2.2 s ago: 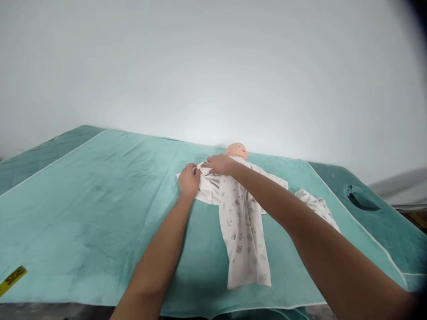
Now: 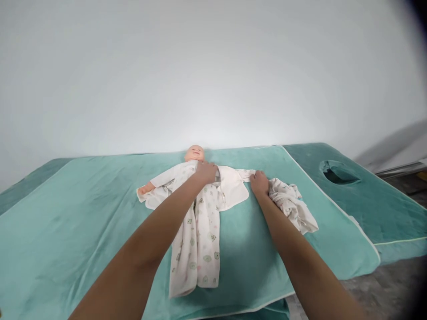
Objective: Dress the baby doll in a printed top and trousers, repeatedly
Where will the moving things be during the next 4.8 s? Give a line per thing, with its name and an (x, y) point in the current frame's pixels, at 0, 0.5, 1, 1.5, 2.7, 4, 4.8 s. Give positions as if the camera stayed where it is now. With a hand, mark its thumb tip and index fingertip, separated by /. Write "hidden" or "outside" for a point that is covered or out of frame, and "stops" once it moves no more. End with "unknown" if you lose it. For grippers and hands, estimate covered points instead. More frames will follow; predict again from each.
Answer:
baby doll: (192, 178) (191, 177) (180, 177) (182, 181) (173, 188) stops
cream trousers with green and pink print: (197, 238) (197, 238) (197, 238) (197, 238) (187, 235) (187, 249) (189, 237)
left hand: (213, 178)/(215, 171) (218, 171)/(220, 171) (202, 166)/(202, 163) (211, 172)/(209, 168) (169, 202)/(169, 191) (173, 221)/(167, 220) (176, 221)/(175, 210)
right hand: (254, 175)/(253, 177) (255, 174)/(254, 176) (256, 174)/(255, 176) (255, 172)/(256, 176) (197, 178)/(201, 180) (198, 189)/(208, 198) (197, 208)/(205, 205)

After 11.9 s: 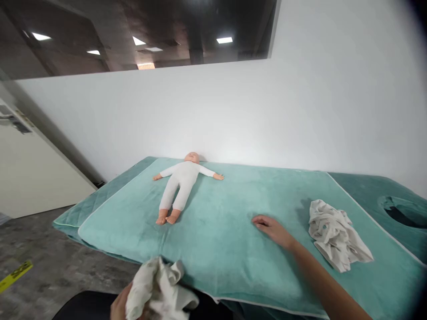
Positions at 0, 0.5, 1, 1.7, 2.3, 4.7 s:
white baby top with teal print: (332, 227) (332, 227) (332, 227) (329, 222) (254, 202) (383, 216)
white trousers with teal print: (347, 252) (347, 252) (347, 252) (340, 249) (291, 235) (330, 226)
right hand: (257, 223)/(255, 222) (275, 218)/(269, 218) (322, 245)/(319, 238) (331, 227)/(328, 218) (259, 211)/(254, 206) unknown

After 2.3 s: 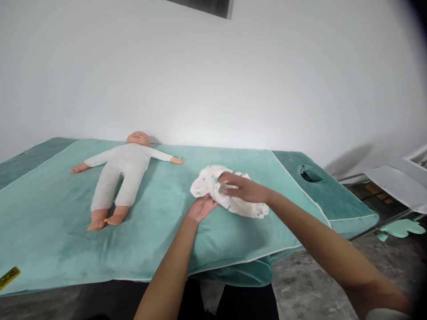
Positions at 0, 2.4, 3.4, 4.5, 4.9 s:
white baby top with teal print: (217, 184) (303, 180) (204, 171) (204, 195) (199, 188)
white trousers with teal print: (248, 206) (272, 192) stops
left hand: (210, 192)/(213, 187) (269, 181)/(264, 173) (184, 146)/(193, 144) unknown

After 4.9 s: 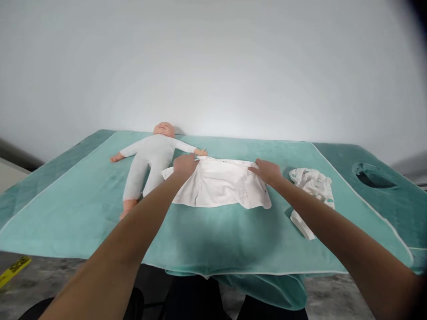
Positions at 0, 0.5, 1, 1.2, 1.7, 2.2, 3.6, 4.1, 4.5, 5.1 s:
left hand: (200, 159)/(193, 160) (219, 184)/(220, 178) (226, 206)/(224, 206) (225, 206)/(225, 208) (176, 177)/(173, 172) (169, 170)/(168, 167) (179, 182)/(182, 175) (200, 205)/(205, 207) (197, 204)/(202, 203) (191, 173)/(194, 168)
right hand: (250, 167)/(256, 167) (255, 159)/(254, 159) (256, 209)/(253, 200) (261, 204)/(253, 202) (278, 180)/(279, 178) (273, 171)/(276, 175) (271, 173)/(270, 173) (264, 201)/(257, 199) (276, 207)/(265, 208) (229, 170)/(235, 163)

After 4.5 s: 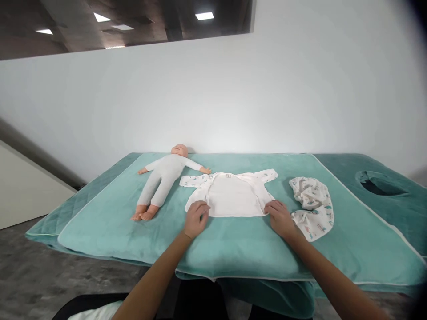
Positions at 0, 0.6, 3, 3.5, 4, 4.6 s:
baby doll: (169, 168) (169, 168) (175, 167) (239, 183) stops
white baby top with teal print: (231, 194) (228, 195) (206, 193) (206, 193) (206, 193) (206, 202)
left hand: (205, 208)/(210, 208) (201, 185)/(203, 180) (162, 178)/(170, 176) (228, 194)/(227, 185) (216, 187)/(216, 183) (206, 186)/(208, 184)
right hand: (275, 212)/(265, 214) (234, 181)/(239, 175) unknown

